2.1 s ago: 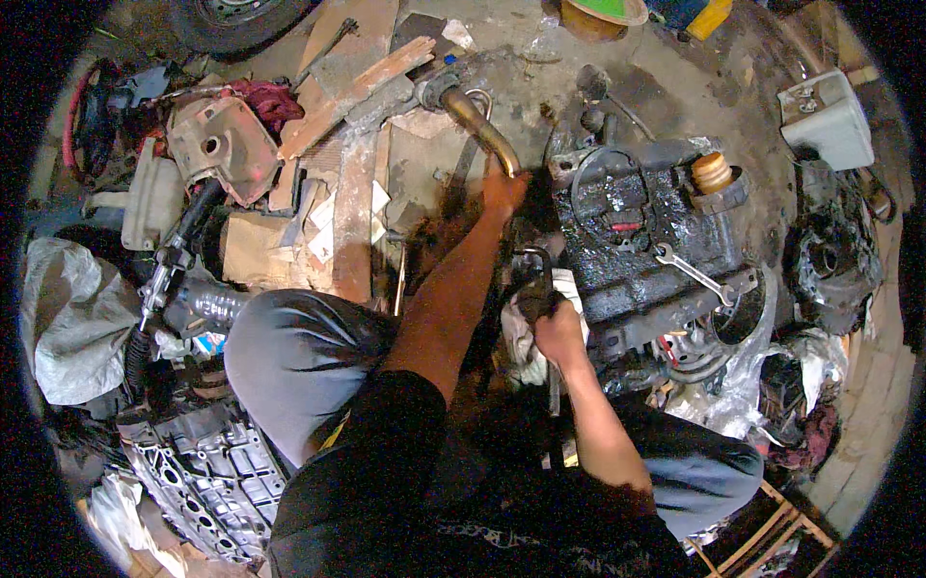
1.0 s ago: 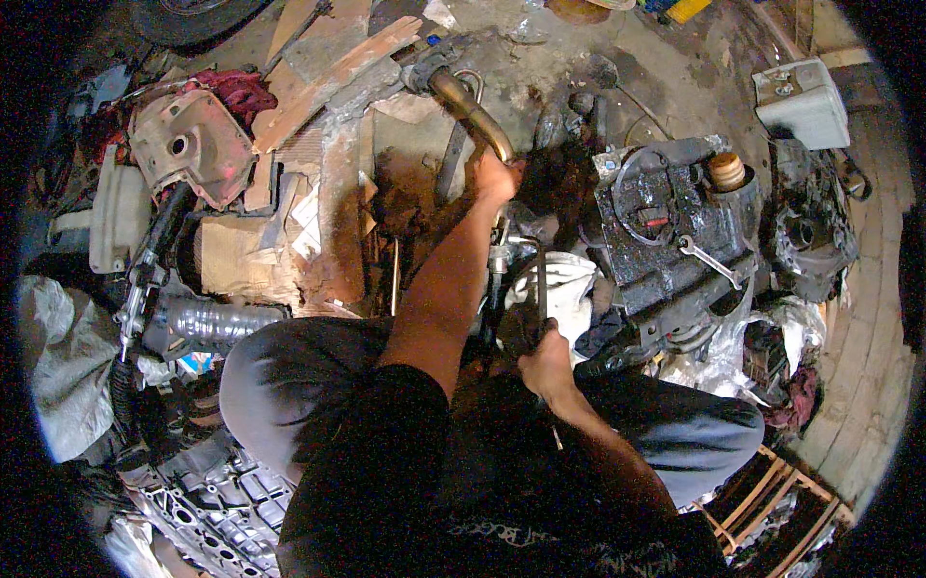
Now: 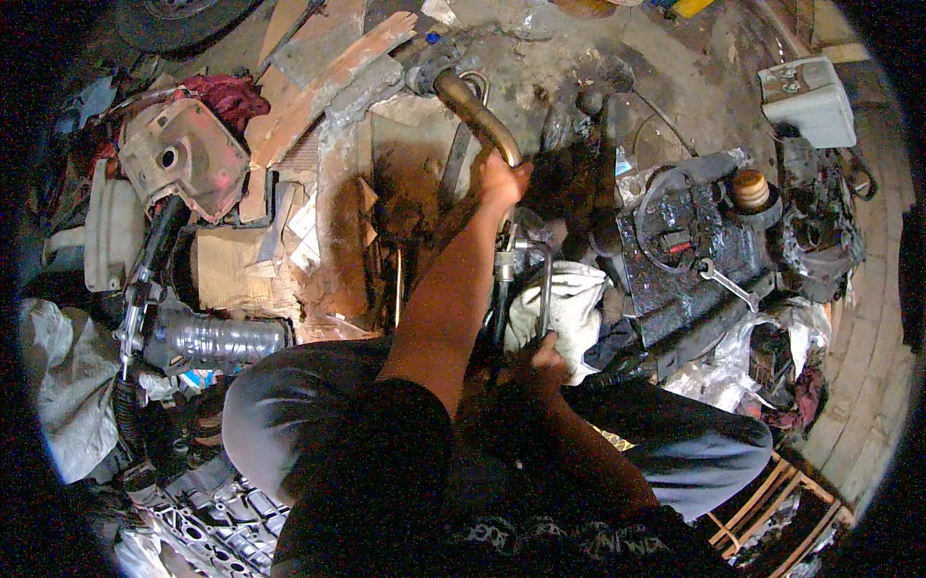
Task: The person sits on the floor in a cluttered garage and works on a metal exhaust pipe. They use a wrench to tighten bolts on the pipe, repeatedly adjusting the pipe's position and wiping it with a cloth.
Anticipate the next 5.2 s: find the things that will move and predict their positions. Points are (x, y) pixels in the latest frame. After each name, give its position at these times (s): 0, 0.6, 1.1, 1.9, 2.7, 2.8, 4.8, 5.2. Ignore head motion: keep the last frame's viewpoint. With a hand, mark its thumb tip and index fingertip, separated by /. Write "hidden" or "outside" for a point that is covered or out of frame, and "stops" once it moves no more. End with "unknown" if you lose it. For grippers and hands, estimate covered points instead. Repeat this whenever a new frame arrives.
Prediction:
metal exhaust pipe with bracket and hose: (503, 144) (482, 109) (347, 114) (411, 399) (151, 569) (188, 523) (153, 195) (150, 172)
L-shaped socket wrench: (546, 301) (543, 287) (509, 279) (613, 370) (745, 413) (756, 408) (561, 357) (561, 357)
left hand: (528, 164)/(508, 155) (514, 121)/(500, 124) outside unknown
right hand: (517, 348)/(551, 337) (529, 355)/(550, 352) (521, 393)/(534, 387) (601, 517)/(600, 514) (743, 517)/(743, 471) (768, 476)/(758, 439) (523, 426)/(514, 411) (510, 419)/(506, 407)

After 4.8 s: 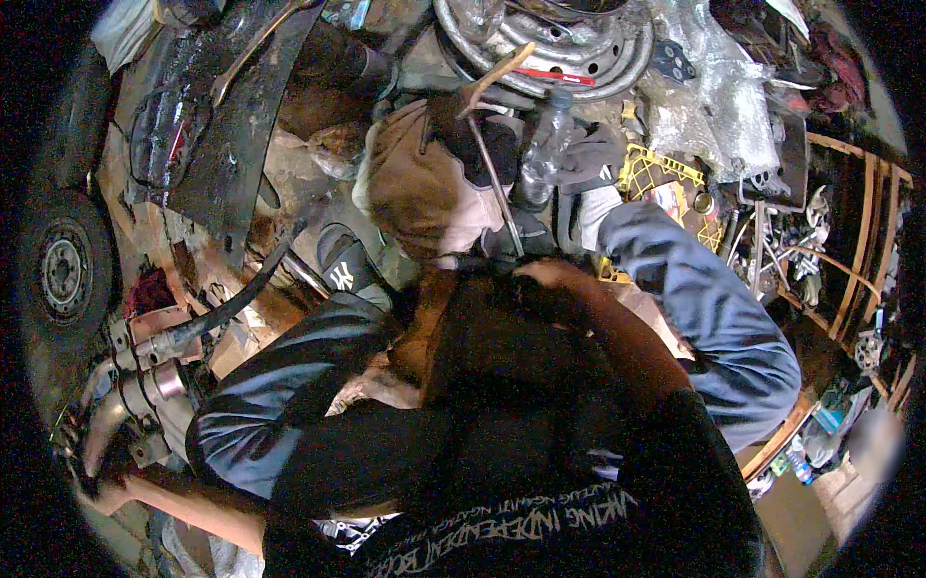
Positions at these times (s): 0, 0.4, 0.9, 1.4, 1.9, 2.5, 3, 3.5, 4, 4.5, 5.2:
metal exhaust pipe with bracket and hose: (127, 400) (118, 395) (111, 384) (109, 394) (120, 402) (145, 460) (147, 486) (145, 498) (142, 479) (142, 448) (154, 447)
L-shaped socket wrench: (499, 195) (499, 195) (499, 195) (494, 188) (482, 160) (251, 308) (293, 365) (286, 354) (280, 347) (258, 362) (504, 179)
chrome socket: hidden hidden hidden hidden hidden (195, 475) (241, 479) (232, 447) (232, 430) (205, 466) (211, 431)
right hand: (527, 291)/(510, 282) (519, 290)/(510, 280) (514, 288)/(509, 273) (512, 259)/(522, 227) (478, 183)/(486, 163) (219, 482)/(166, 455) (267, 485)/(229, 473) (251, 459)/(228, 434) (258, 433)/(230, 427) (236, 483)/(184, 446) (485, 148)/(500, 123)

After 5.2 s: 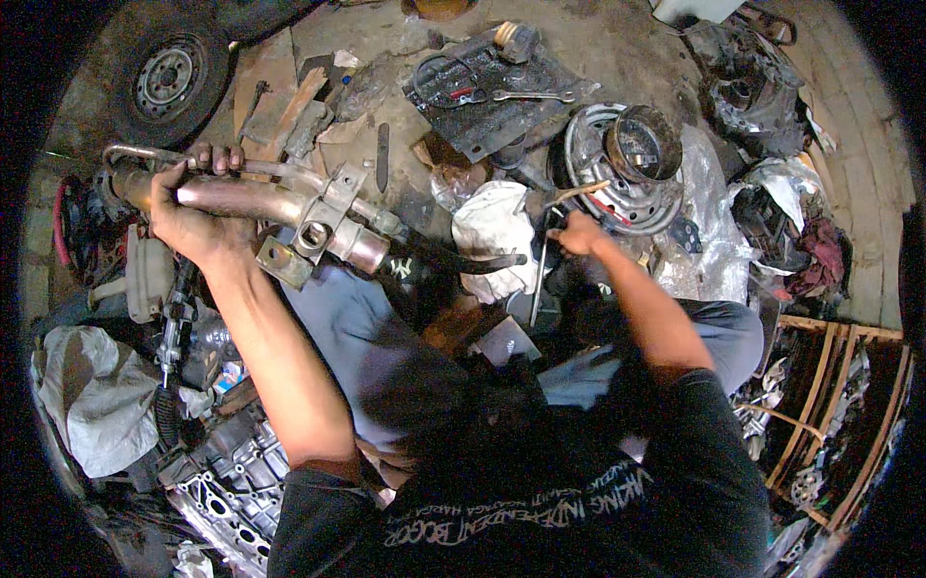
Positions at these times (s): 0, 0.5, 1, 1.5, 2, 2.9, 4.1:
metal exhaust pipe with bracket and hose: (249, 199) (252, 194) (251, 189) (265, 185) (258, 185) (219, 190) (302, 199)
L-shaped socket wrench: (543, 267) (542, 262) (552, 246) (503, 261) (465, 271) (479, 308) (426, 279)
chrome socket: (314, 234) (317, 230) (340, 226) (363, 236) (359, 238) (368, 226) (361, 297)
left hand: (177, 164)/(188, 162) (179, 156)/(192, 153) (193, 155)/(204, 153) (217, 150)/(219, 147) (223, 151)/(214, 151) (295, 156)/(242, 156) (296, 139)/(300, 146)
right hand: (549, 233)/(562, 224) (540, 239)/(547, 233) (556, 254)/(561, 240) (492, 262)/(477, 203) (438, 251)/(422, 198) (422, 229)/(416, 189) (441, 288)/(405, 285)

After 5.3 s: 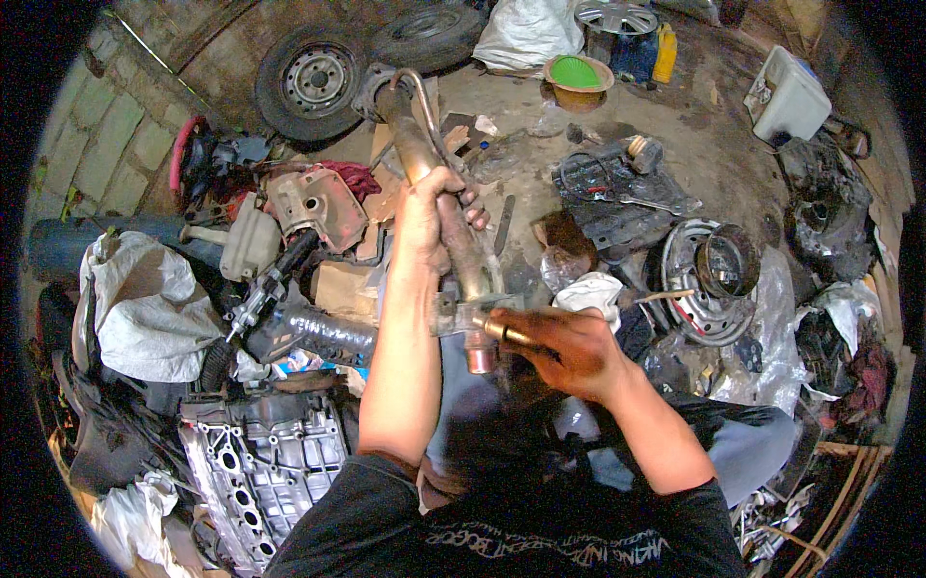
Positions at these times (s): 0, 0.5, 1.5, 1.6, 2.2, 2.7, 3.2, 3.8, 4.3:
metal exhaust pipe with bracket and hose: (453, 228) (454, 219) (391, 304) (392, 306) (420, 211) (492, 218) (544, 211) (619, 177) (599, 177)
L-shaped socket wrench: (538, 344) (589, 292) (563, 357) (558, 357) (562, 287) (548, 310) (622, 289) (655, 264) (737, 202)
chrome socket: (492, 328) (532, 275) (522, 262) (521, 263) (528, 275) hidden hidden hidden (688, 191)
left hand: (457, 180)/(454, 181) (430, 190)/(425, 172) (487, 288)/(467, 240) (499, 297)/(475, 249) (467, 200)/(432, 179) (500, 174)/(497, 176) (559, 162)/(553, 165) (632, 124)/(636, 141) (604, 120)/(610, 137)
right hand: (522, 337)/(502, 320) (553, 284)/(547, 282) (546, 253)/(545, 270) (544, 252)/(540, 268) (534, 289)/(536, 269) (542, 328)/(513, 305) (567, 335)/(534, 318) (621, 280)/(608, 252) (706, 220)/(706, 178)

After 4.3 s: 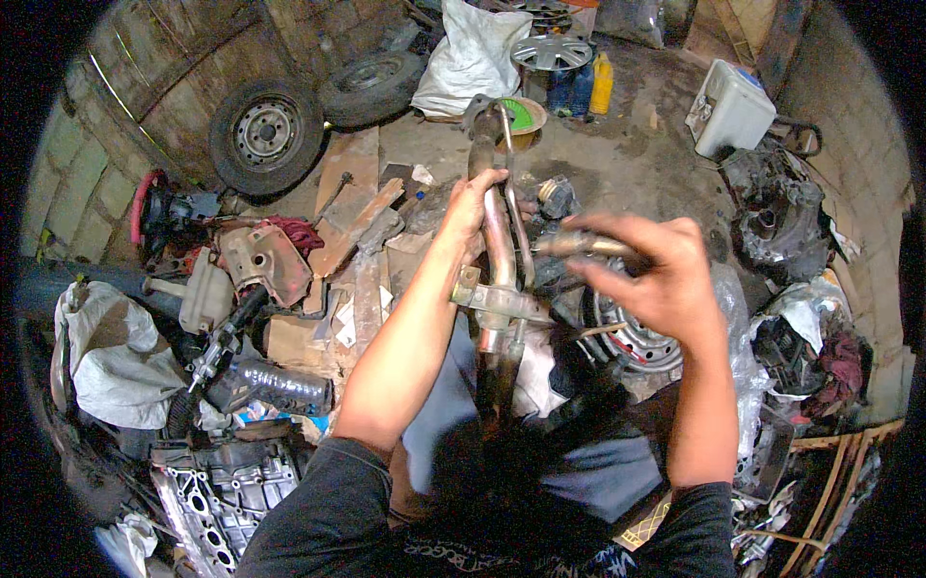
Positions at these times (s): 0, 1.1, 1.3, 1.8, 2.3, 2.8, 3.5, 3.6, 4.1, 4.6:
metal exhaust pipe with bracket and hose: (496, 231) (509, 227) (506, 216) (496, 204) (496, 204) (500, 214) (494, 225) (496, 225) (489, 225) (487, 222)
L-shaped socket wrench: (615, 249) (589, 249) (572, 230) (540, 218) (588, 229) (574, 266) (561, 295) (559, 293) (556, 281) (558, 274)
chrome socket: (557, 246) (543, 253) (532, 236) hidden hidden hidden hidden hidden hidden hidden
left hand: (501, 172)/(512, 187) (510, 189)/(468, 166) (512, 218)/(493, 170) (546, 253)/(543, 200) (509, 196)/(509, 199) (511, 263)/(515, 240) (505, 266)/(507, 243) (504, 266)/(502, 241) (509, 262)/(503, 243) (499, 272)/(504, 241)
right hand: (580, 272)/(577, 230) (562, 259)/(566, 236) (542, 243)/(549, 227) (519, 213)/(566, 172) (617, 264)/(606, 231) (611, 295)/(599, 264) (583, 322)/(577, 291) (581, 324)/(576, 289) (591, 321)/(577, 277) (598, 308)/(579, 271)

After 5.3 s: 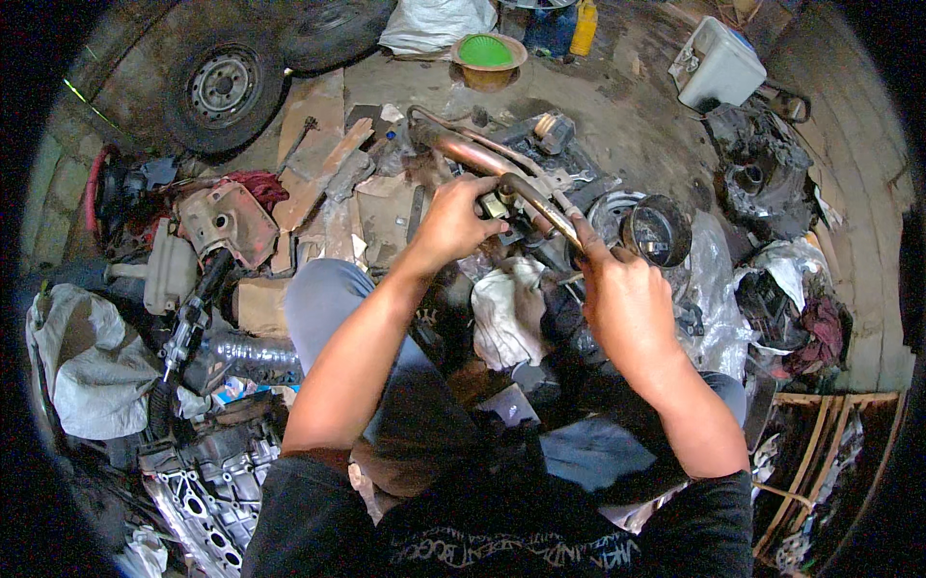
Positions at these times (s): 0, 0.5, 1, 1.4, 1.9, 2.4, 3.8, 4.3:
metal exhaust pipe with bracket and hose: (485, 160) (487, 159) (487, 158) (488, 158) (483, 155) (485, 158) (499, 162) (508, 169)
L-shaped socket wrench: (561, 225) (567, 211) (590, 194) (585, 168) (554, 149) (584, 147) (543, 392) (551, 367)
left hand: (507, 225)/(498, 184) (517, 219)/(505, 178) (515, 219)/(504, 174) (515, 225)/(505, 173) (514, 224)/(505, 186) (521, 226)/(512, 181) (514, 202)/(504, 183) (508, 196)/(497, 181)
right hand: (603, 272)/(592, 223) (606, 256)/(595, 215) (626, 230)/(614, 201) (628, 182)/(611, 162) (588, 127)/(568, 120) (622, 129)/(599, 117) (571, 397)/(567, 376) (570, 379)/(572, 364)

